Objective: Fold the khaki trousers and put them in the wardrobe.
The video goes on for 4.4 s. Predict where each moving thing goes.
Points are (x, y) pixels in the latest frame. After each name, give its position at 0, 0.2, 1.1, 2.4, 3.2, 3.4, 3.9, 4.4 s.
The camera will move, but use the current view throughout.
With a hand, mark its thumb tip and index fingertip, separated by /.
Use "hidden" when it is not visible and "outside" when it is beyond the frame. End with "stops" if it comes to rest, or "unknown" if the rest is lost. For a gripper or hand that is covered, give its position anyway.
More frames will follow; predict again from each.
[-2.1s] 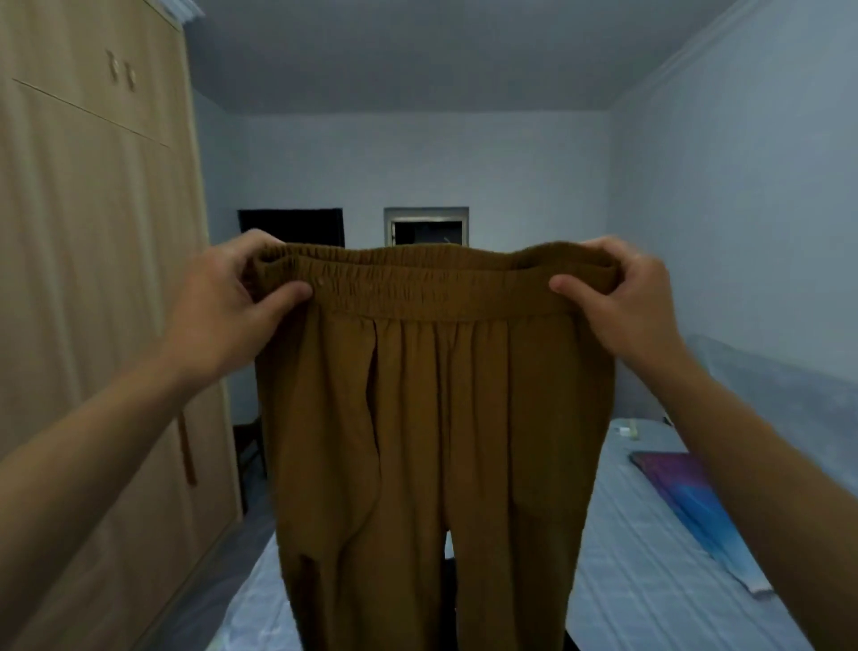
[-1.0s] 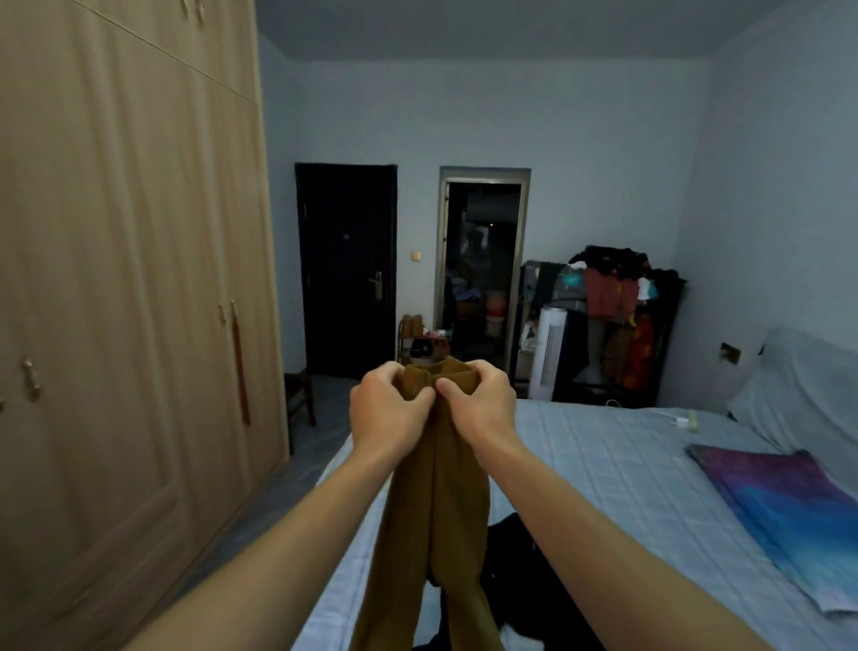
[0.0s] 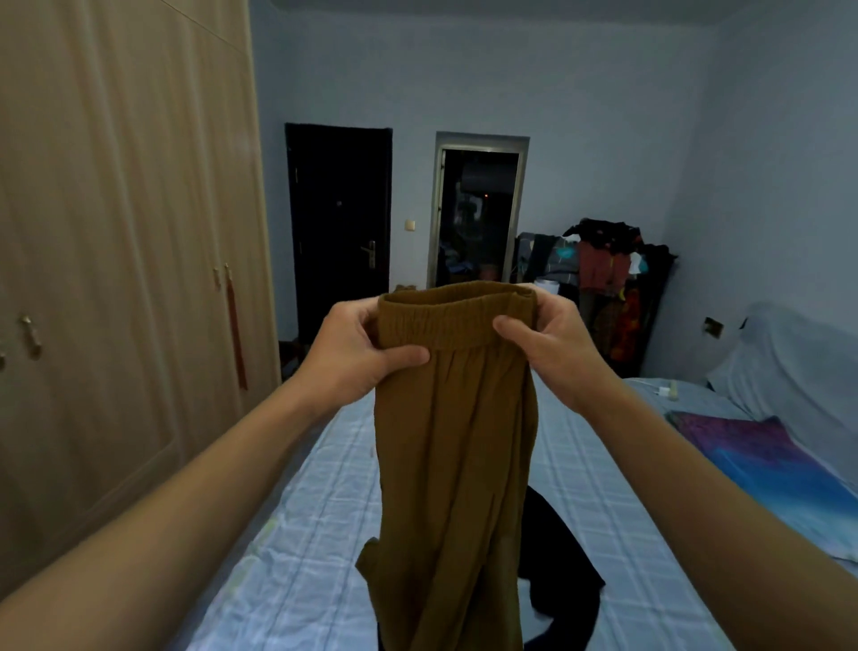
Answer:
khaki trousers: (452, 463) (431, 462) (375, 463) (418, 441) (425, 452) (425, 474) (422, 495) (417, 545)
left hand: (426, 356)/(421, 313) (421, 311)/(417, 279) (277, 268)/(278, 224) (404, 353)/(402, 343) (416, 382)/(414, 376) (415, 412)/(413, 407) (416, 440)/(415, 433) (395, 508)/(404, 495)
right hand: (496, 320)/(490, 303) (486, 323)/(490, 293) (431, 285)/(438, 232) (442, 353)/(443, 346) (442, 383)/(444, 379) (443, 413)/(445, 408) (447, 444)/(448, 437) (446, 505)/(449, 496)

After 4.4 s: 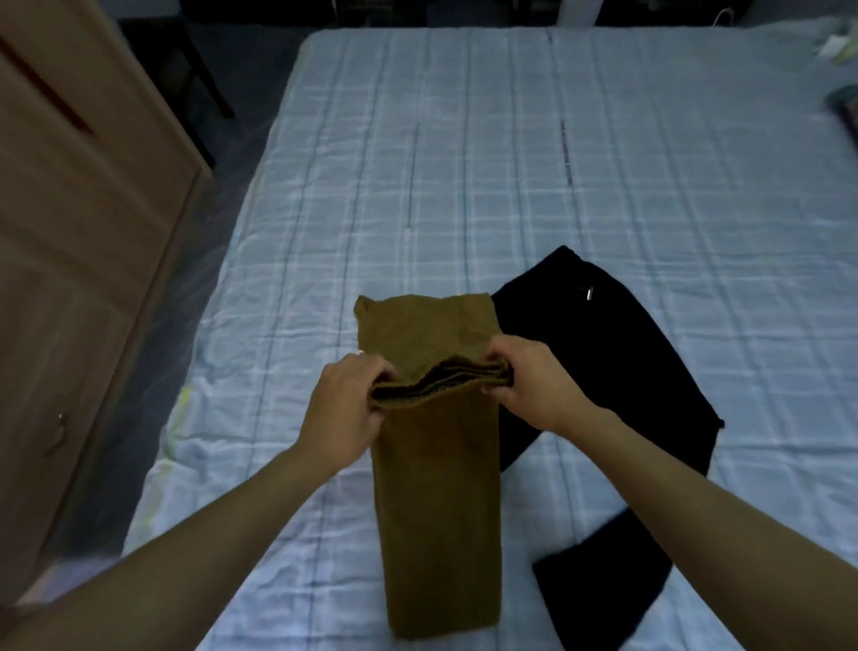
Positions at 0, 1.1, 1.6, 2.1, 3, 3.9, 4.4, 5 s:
khaki trousers: (434, 456) (429, 480) (432, 481) (430, 487) (429, 432) (426, 390) (424, 389) (421, 365)
left hand: (382, 405)/(395, 385) (424, 592)/(419, 540) (432, 595)/(426, 535) (396, 609)/(428, 577) (394, 446)/(390, 426) (417, 386)/(413, 353) (425, 416)/(417, 375) (386, 391)/(390, 385)
right hand: (484, 389)/(489, 373) (444, 574)/(449, 526) (440, 584)/(443, 532) (475, 618)/(456, 559) (465, 442)/(476, 412) (426, 393)/(426, 357) (430, 419)/(430, 375) (467, 388)/(463, 382)

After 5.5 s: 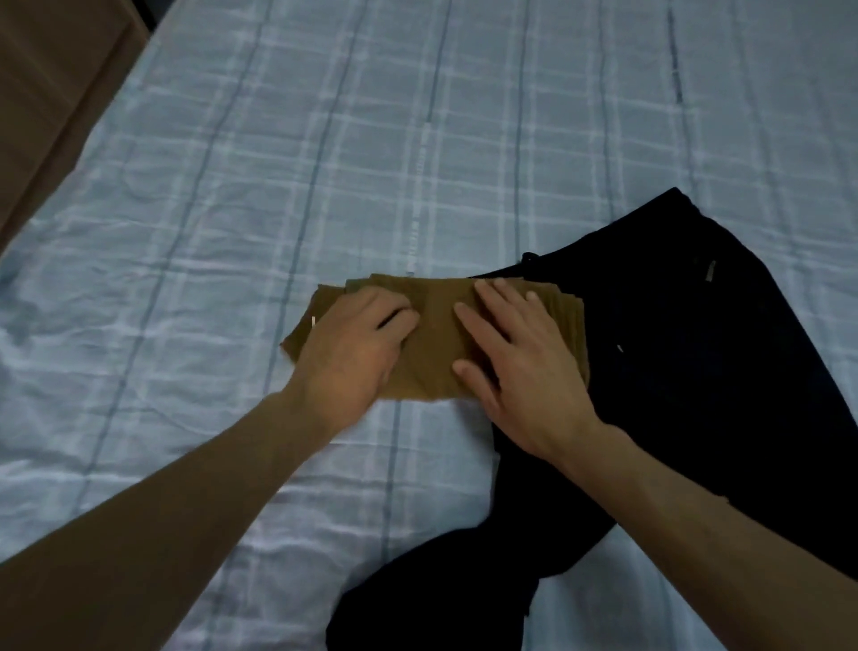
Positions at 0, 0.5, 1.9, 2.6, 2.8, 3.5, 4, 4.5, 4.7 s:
khaki trousers: (436, 338) (438, 330) hidden hidden hidden outside outside outside outside
left hand: (403, 331)/(413, 313) (375, 359)/(412, 298) unknown
right hand: (460, 356)/(466, 304) (472, 368)/(474, 289) unknown

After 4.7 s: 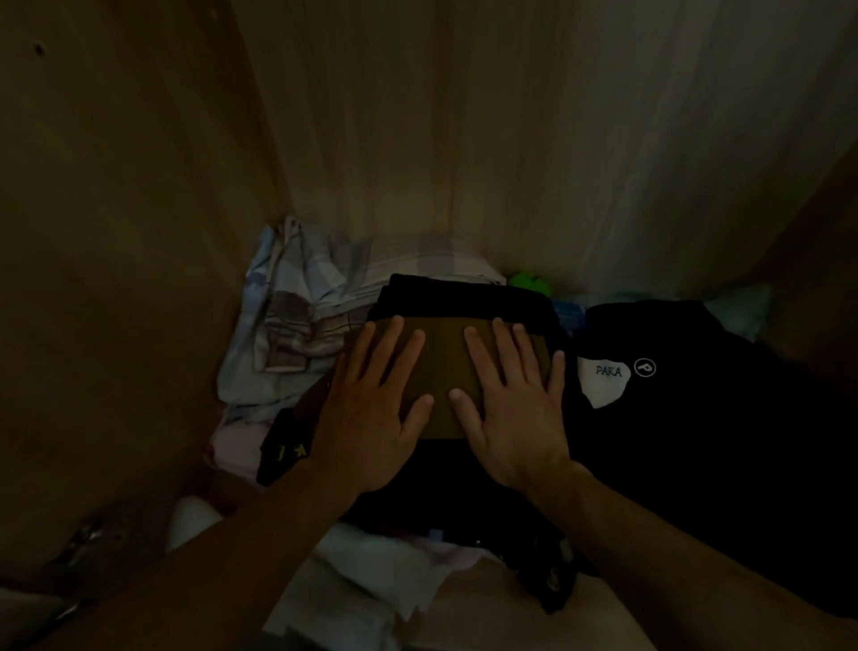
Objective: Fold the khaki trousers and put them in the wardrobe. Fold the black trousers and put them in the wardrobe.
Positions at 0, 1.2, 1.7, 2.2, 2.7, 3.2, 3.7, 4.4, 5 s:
right hand: (456, 387)/(472, 331) outside/(694, 386) unknown

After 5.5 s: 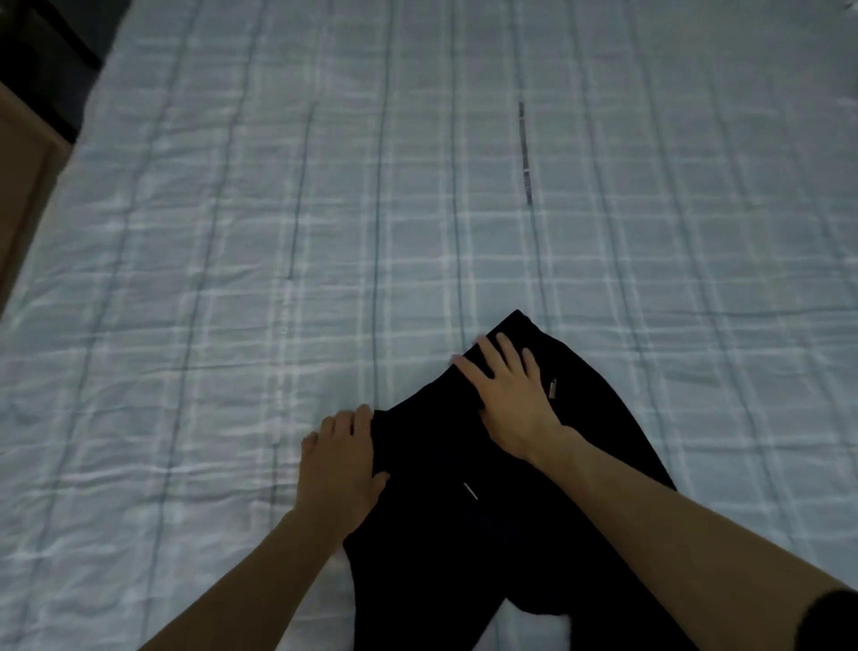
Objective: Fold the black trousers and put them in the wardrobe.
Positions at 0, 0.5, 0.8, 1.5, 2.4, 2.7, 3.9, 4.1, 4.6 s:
black trousers: (503, 517) (513, 544) (537, 586) hidden hidden hidden hidden hidden hidden
left hand: (389, 468)/(368, 409) (356, 497)/(363, 481) (299, 555)/(332, 530) unknown
right hand: (480, 409)/(458, 353) (517, 413)/(509, 398) (603, 495)/(602, 445) unknown

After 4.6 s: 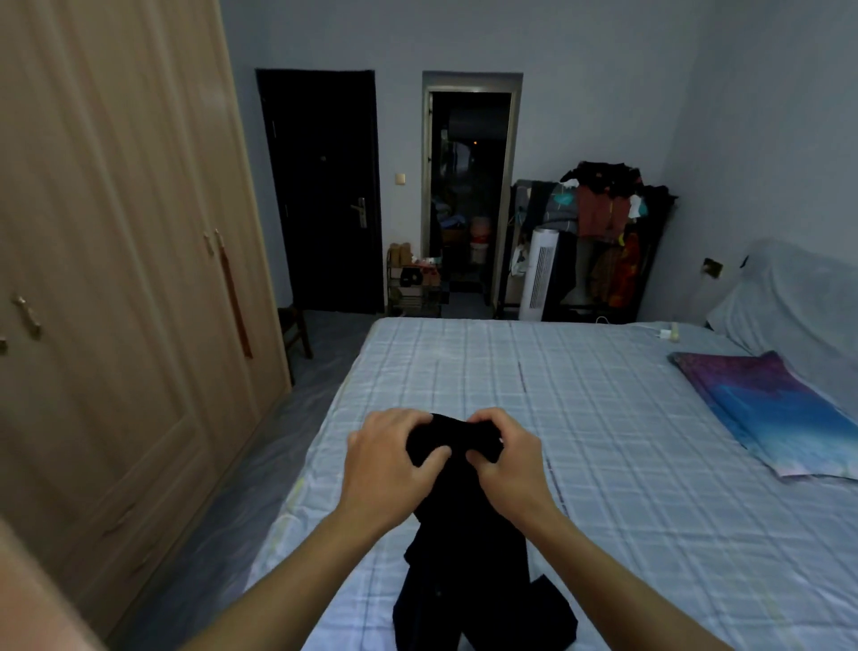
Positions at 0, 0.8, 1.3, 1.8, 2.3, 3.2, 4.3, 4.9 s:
black trousers: (469, 544) (491, 545) (490, 553) (470, 558) (461, 557) (567, 375) (523, 264) (475, 203)
left hand: (447, 448)/(434, 416) (467, 520)/(483, 444) (455, 537)/(436, 491) (422, 484)/(415, 471) (407, 496)/(413, 471) (524, 96)/outside (491, 157)/(500, 117) (458, 139)/(461, 115)
right hand: (477, 458)/(469, 428) (521, 445)/(517, 423) (520, 457)/(518, 438) (515, 469)/(514, 449) (504, 462)/(500, 446) (757, 73)/(828, 13) (577, 154)/(583, 128) (526, 134)/(528, 120)

